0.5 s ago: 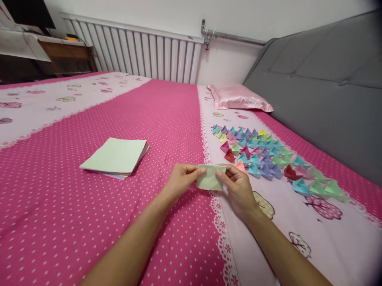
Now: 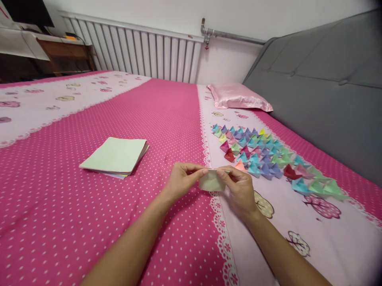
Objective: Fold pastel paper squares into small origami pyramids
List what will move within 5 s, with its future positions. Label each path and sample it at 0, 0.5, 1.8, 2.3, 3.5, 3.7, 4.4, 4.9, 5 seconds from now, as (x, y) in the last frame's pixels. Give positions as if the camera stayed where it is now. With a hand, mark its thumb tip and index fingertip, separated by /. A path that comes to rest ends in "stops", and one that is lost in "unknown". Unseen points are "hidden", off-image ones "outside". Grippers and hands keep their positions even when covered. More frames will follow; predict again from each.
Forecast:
pale green origami paper: (212, 180) (213, 181) (212, 172) (213, 177) (208, 177) (207, 178) (208, 180) (212, 171) (212, 170)
left hand: (209, 171)/(212, 173) (207, 169)/(210, 175) (208, 175)/(212, 174) (211, 179)/(214, 180) (206, 175)/(209, 177) (205, 176)/(208, 178) (192, 169)/(196, 170) (214, 187)/(212, 169) (212, 184)/(211, 173)
right hand: (217, 171)/(215, 172) (223, 167)/(214, 167) (218, 176)/(216, 168) (218, 177)/(215, 176) (215, 175)/(214, 175) (213, 177)/(211, 176) (219, 173)/(218, 174) (225, 166)/(224, 165) (224, 166)/(225, 165)

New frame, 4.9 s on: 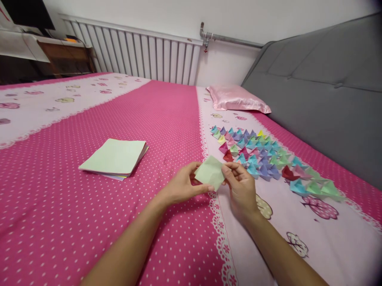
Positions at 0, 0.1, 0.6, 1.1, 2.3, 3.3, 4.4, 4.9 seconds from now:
pale green origami paper: (211, 172) (211, 171) (205, 166) (204, 168) (201, 166) (203, 160) (200, 160) (205, 160)
left hand: (212, 188)/(211, 171) (211, 185)/(210, 174) (201, 164)/(201, 162) (205, 172)/(207, 163) (192, 160)/(194, 159) (201, 167)/(209, 166) (202, 170)/(206, 168) (207, 172)/(209, 172)
right hand: (223, 167)/(223, 166) (223, 167)/(223, 166) (214, 171)/(215, 161) (213, 171)/(214, 161) (211, 178)/(213, 174) (217, 171)/(218, 173) (224, 167)/(224, 160) (214, 173)/(216, 166)

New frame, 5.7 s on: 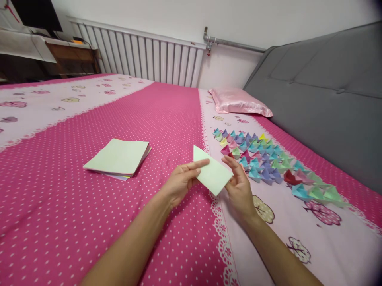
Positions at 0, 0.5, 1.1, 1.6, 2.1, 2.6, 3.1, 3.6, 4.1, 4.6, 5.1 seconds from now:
pale green origami paper: (212, 172) (210, 170) (210, 163) (211, 162) (217, 167) (215, 171) (213, 166) (204, 159) (212, 178) (213, 183) (217, 187)
left hand: (203, 170)/(210, 161) (203, 175)/(210, 160) (211, 177)/(214, 165) (210, 171)/(200, 151) (213, 178)/(209, 182) (207, 172)/(206, 177) (202, 170)/(205, 174) (193, 163)/(196, 167) (203, 172)/(203, 178) (206, 175)/(202, 182) (212, 174)/(211, 180)
right hand: (220, 175)/(226, 156) (214, 181)/(211, 176) (217, 175)/(216, 174) (223, 172)/(229, 165) (217, 176)/(216, 174) (225, 172)/(218, 179) (211, 178)/(215, 184) (216, 177)/(216, 184) (228, 173)/(226, 166) (222, 174)/(224, 166) (209, 183)/(219, 164)

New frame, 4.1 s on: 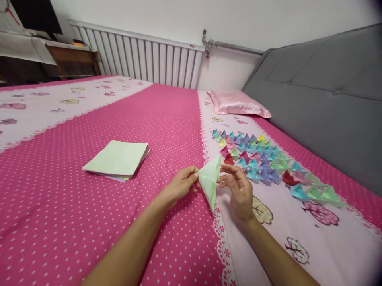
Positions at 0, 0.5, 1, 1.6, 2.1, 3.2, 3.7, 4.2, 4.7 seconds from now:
pale green origami paper: (210, 180) (212, 184) (216, 188) (218, 188) (212, 185) (202, 187) stops
left hand: (201, 173)/(201, 179) (205, 176)/(200, 183) (210, 175)/(209, 181) (222, 191)/(224, 171) (208, 184)/(212, 165) (196, 187)/(200, 176) (202, 187)/(201, 175) (199, 191)/(194, 178) (196, 189)/(191, 189)
right hand: (226, 175)/(224, 167) (220, 175)/(222, 167) (208, 184)/(217, 165) (218, 181)/(216, 169) (216, 182)/(208, 169) (204, 187)/(202, 174) (203, 193)/(203, 175) (205, 194)/(206, 182) (219, 188)/(212, 183)

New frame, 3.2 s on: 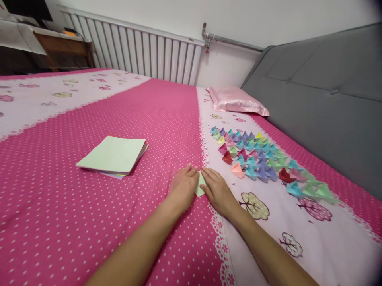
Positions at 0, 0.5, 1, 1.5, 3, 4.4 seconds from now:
left hand: (194, 184)/(199, 173) (200, 184)/(200, 172) (197, 188)/(192, 176) (194, 187)/(190, 186) (193, 185)/(198, 184) (196, 180)/(195, 177)
right hand: (203, 184)/(200, 171) (202, 190)/(201, 172) (204, 191)/(205, 179) (217, 185)/(211, 180) (207, 190)/(204, 180) (207, 183)/(204, 178)

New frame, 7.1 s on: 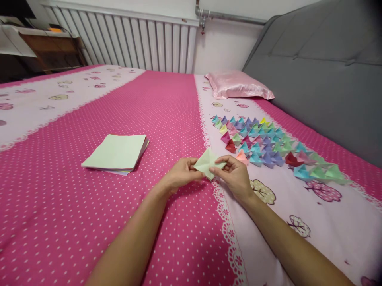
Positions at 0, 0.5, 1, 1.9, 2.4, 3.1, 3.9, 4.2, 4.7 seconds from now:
pale green origami paper: (208, 164) (206, 166) (206, 163) (202, 165) (201, 165) (198, 164) (209, 168) (209, 168) (212, 164)
left hand: (211, 176)/(212, 171) (208, 170)/(206, 175) (204, 167)/(203, 173) (207, 170)/(202, 172) (208, 169)/(204, 168) (206, 166)/(201, 171) (203, 166)/(208, 162) (201, 168)/(207, 166) (201, 165)/(203, 166)
right hand: (210, 169)/(216, 163) (210, 168)/(214, 159) (217, 162)/(215, 155) (210, 168)/(209, 163) (210, 168)/(208, 166) (212, 166)/(209, 166) (213, 165)/(213, 159) (212, 165)/(212, 160) (213, 168)/(216, 161)

